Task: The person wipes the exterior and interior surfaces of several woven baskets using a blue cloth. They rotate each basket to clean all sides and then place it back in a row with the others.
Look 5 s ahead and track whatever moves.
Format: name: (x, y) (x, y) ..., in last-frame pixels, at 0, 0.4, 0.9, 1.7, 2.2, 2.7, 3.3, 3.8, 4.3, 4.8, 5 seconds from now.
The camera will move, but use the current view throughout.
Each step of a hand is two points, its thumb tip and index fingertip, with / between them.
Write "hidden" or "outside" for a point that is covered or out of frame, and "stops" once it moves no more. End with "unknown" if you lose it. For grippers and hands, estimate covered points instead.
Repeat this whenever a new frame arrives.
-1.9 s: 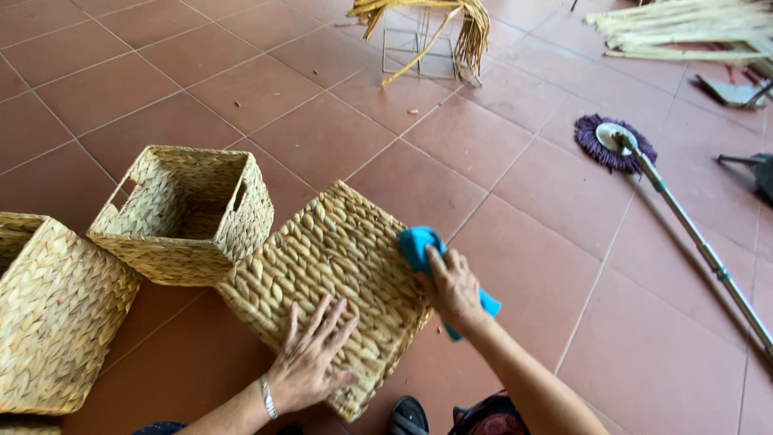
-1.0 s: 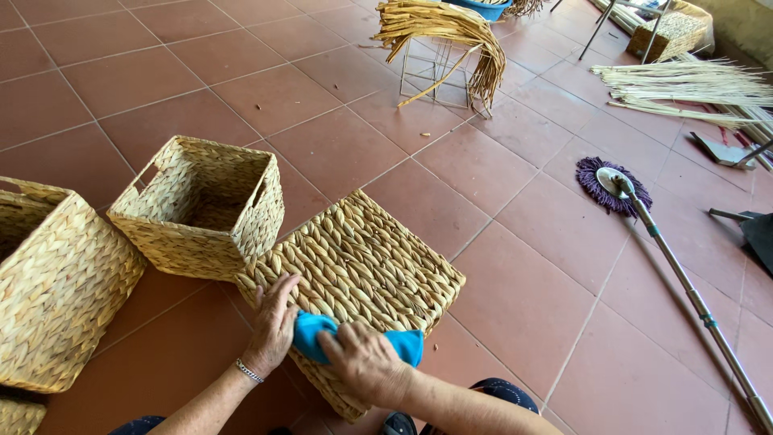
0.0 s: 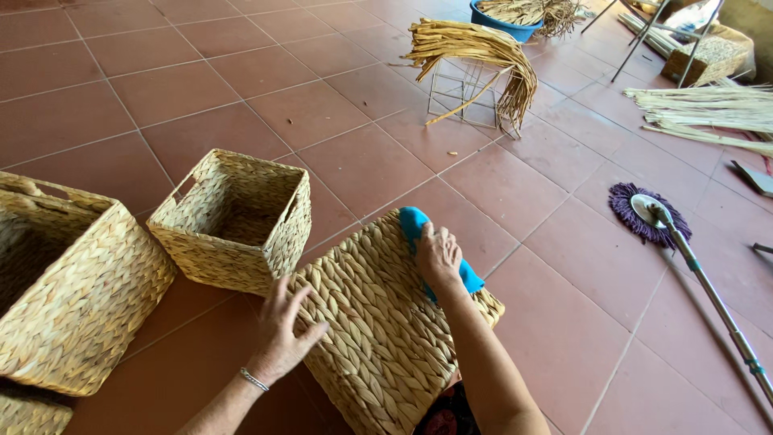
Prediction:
woven basket: (380, 324) (393, 305) (370, 316) (377, 300) (362, 286) (368, 286) (375, 277) (412, 283) (425, 291) (408, 291) (414, 290)
blue cloth: (423, 244) (335, 300) (435, 266) (411, 327) (437, 253) (436, 277) (441, 343) (496, 308) (399, 278) (477, 262) (368, 295)
left hand: (326, 323)/(305, 282) (327, 334)/(289, 279) (400, 434)/(391, 371) (397, 424)/(389, 352) (359, 338)/(341, 282) (377, 339)/(358, 287) (380, 302)/(359, 260) (370, 310)/(350, 269) (375, 334)/(350, 270) (367, 325)/(343, 271) (365, 336)/(339, 273)
right hand: (415, 236)/(425, 221) (345, 319)/(325, 291) (438, 281)/(445, 260) (412, 343)/(416, 315) (434, 252)/(451, 228) (437, 276)/(455, 259) (454, 319)/(449, 316) (503, 292)/(508, 288) (406, 294)/(407, 271) (468, 265)/(482, 259) (375, 304)/(377, 280)

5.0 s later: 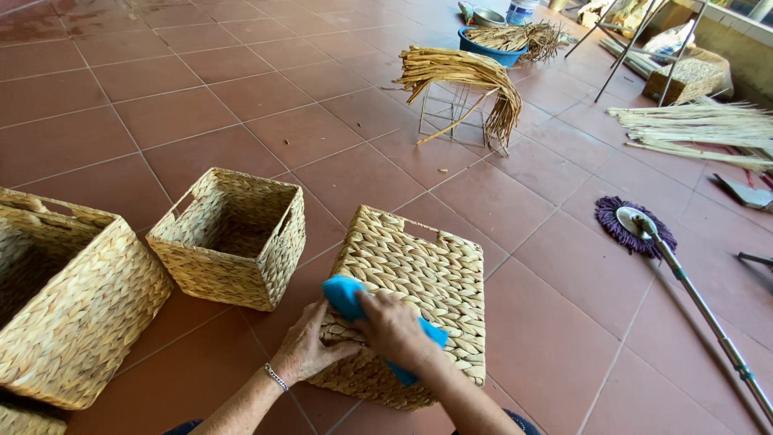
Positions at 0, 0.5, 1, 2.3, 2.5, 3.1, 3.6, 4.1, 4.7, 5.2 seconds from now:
woven basket: (405, 300) (391, 305) (387, 305) (390, 295) (391, 297) (392, 301) (400, 307) (387, 305) (361, 291) (369, 295)
blue cloth: (360, 304) (433, 267) (445, 261) (459, 267) (463, 268) (458, 252) (347, 270) (415, 261) (423, 265) (415, 273)
left hand: (356, 345)/(332, 284) (354, 347)/(323, 283) (348, 353)/(313, 290) (344, 363)/(314, 285) (343, 367)/(313, 287) (346, 367)/(314, 288) (346, 369)/(313, 290) (334, 364)/(314, 285) (295, 293)/(266, 261) (331, 306)/(297, 260)
right hand: (366, 313)/(369, 290) (434, 271)/(440, 268) (441, 259)/(452, 242) (460, 270)/(467, 253) (454, 282)/(460, 270) (461, 254)/(471, 239) (349, 280)/(350, 261) (416, 269)/(419, 258) (421, 277)/(427, 257) (422, 284)/(423, 267)

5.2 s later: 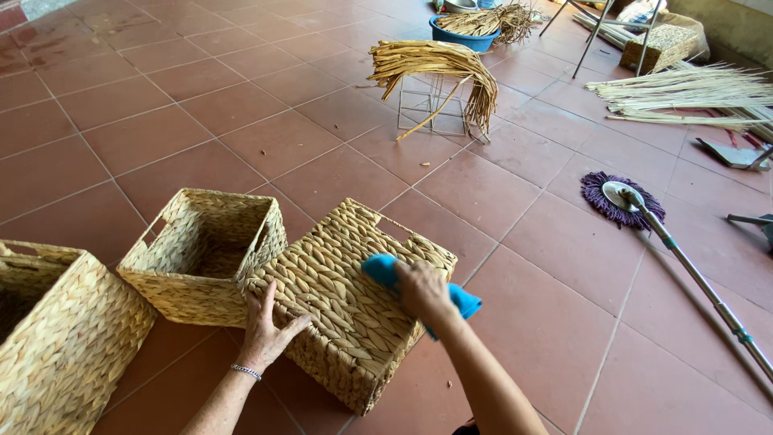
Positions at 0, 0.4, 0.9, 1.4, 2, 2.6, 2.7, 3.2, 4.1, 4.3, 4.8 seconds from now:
woven basket: (348, 302) (346, 296) (356, 307) (355, 295) (354, 285) (344, 279) (345, 280) (339, 285) (342, 274) (340, 271) (333, 281)
blue cloth: (391, 274) (346, 315) (414, 264) (410, 267) (360, 299) (350, 300) (327, 332) (404, 266) (336, 318) (343, 323) (424, 275)
left hand: (310, 319)/(271, 276) (307, 320)/(251, 282) (316, 315)/(278, 272) (321, 313)/(291, 279) (351, 367)/(319, 298) (324, 353)/(290, 285) (324, 354)/(293, 285) (330, 350)/(307, 293) (329, 353)/(288, 294) (327, 353)/(288, 295) (307, 314)/(257, 295)
right hand: (400, 284)/(399, 267) (362, 328)/(353, 316) (423, 277)/(421, 258) (417, 281)/(415, 267) (366, 321)/(361, 295) (366, 326)/(356, 295) (350, 340)/(337, 316) (405, 279)/(410, 267) (365, 348)/(347, 312) (367, 339)/(348, 315) (421, 283)/(427, 264)

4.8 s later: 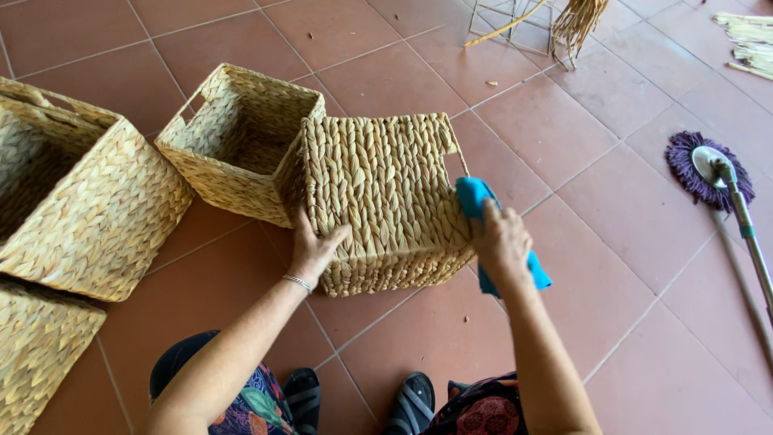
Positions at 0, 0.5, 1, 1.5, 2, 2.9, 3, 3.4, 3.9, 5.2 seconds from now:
woven basket: (380, 199) (398, 217) (407, 231) (410, 243) (405, 248) (427, 178) (422, 189) (427, 205) (437, 212) (439, 223)
blue cloth: (481, 215) (435, 196) (351, 270) (501, 210) (509, 221) (519, 237) (516, 252) (566, 269) (387, 265) (432, 186)
left hand: (349, 229)/(300, 198) (359, 280)/(320, 243) (365, 307)/(324, 261) (363, 329)/(323, 276) (321, 213)/(281, 169) (361, 212)/(329, 174) (362, 221)/(340, 193) (381, 258)/(349, 239) (398, 291)/(368, 262) (403, 305)/(370, 260)
right hand: (475, 223)/(487, 203) (445, 211)/(443, 194) (374, 282)/(343, 255) (497, 192)/(508, 175) (489, 218)/(501, 192) (503, 228)/(524, 193) (504, 247)/(515, 213) (557, 268)/(565, 235) (409, 275)/(388, 249) (437, 180)/(442, 183)

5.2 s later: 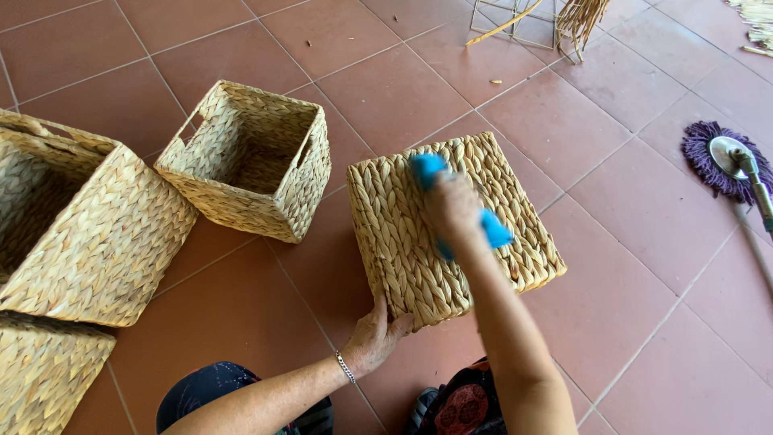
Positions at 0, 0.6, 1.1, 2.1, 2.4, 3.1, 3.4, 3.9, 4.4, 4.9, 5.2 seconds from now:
woven basket: (449, 232) (444, 235) (460, 262) (453, 290) (437, 289) (448, 250) (450, 238) (443, 244) (436, 254) (430, 233) (425, 228)
blue cloth: (441, 191) (526, 195) (542, 234) (536, 258) (516, 249) (519, 218) (396, 273) (432, 228) (526, 204) (451, 219) (502, 217)
left hand: (415, 318)/(380, 271) (415, 334)/(390, 297) (382, 246)/(373, 247) (379, 216)/(374, 214) (358, 216)/(355, 216) (408, 213)/(406, 194) (381, 197)/(389, 185) (373, 198)/(384, 194) (402, 217)/(409, 205) (360, 185)/(357, 205) (361, 199)/(365, 185)
right hand: (446, 186)/(451, 188) (525, 185)/(540, 174) (539, 231)/(557, 209) (532, 255)/(551, 229) (513, 244)/(530, 218) (515, 217)/(539, 197) (415, 273)/(404, 253) (426, 249)/(440, 223) (525, 193)/(545, 183) (453, 224)/(468, 198) (497, 208)/(516, 196)

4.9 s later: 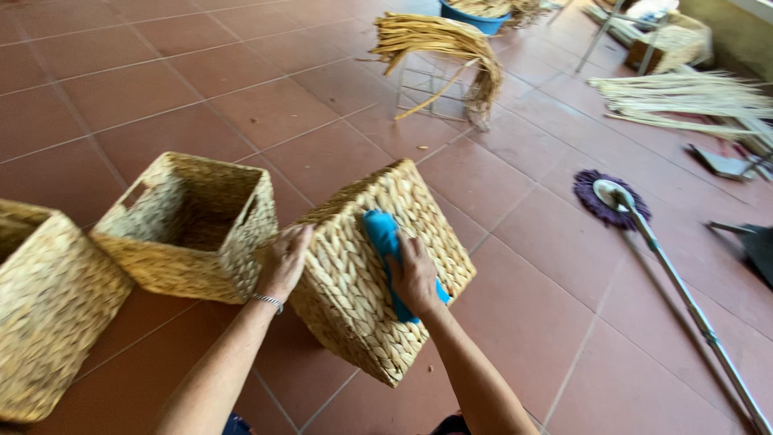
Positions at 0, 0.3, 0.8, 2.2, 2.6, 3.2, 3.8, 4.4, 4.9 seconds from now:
woven basket: (372, 268) (366, 262) (372, 260) (392, 275) (404, 261) (399, 257) (403, 267) (415, 267) (411, 270)
blue cloth: (388, 251) (432, 246) (417, 252) (475, 280) (465, 266) (467, 255) (405, 247) (356, 258) (358, 233)
left hand: (303, 231)/(301, 251) (303, 240)/(306, 229) (303, 243)/(300, 231) (298, 264)/(284, 275) (337, 318)/(333, 319) (361, 329)/(353, 273) (371, 366)/(379, 308) (373, 386)/(384, 320) (370, 390)/(386, 324)
right hand: (390, 256)/(399, 231) (427, 239)/(441, 227) (416, 256)/(429, 234) (474, 261)/(482, 247) (463, 269)/(471, 249) (472, 258)/(476, 244) (419, 261)/(405, 242) (365, 277)/(355, 251) (365, 245)/(367, 240)

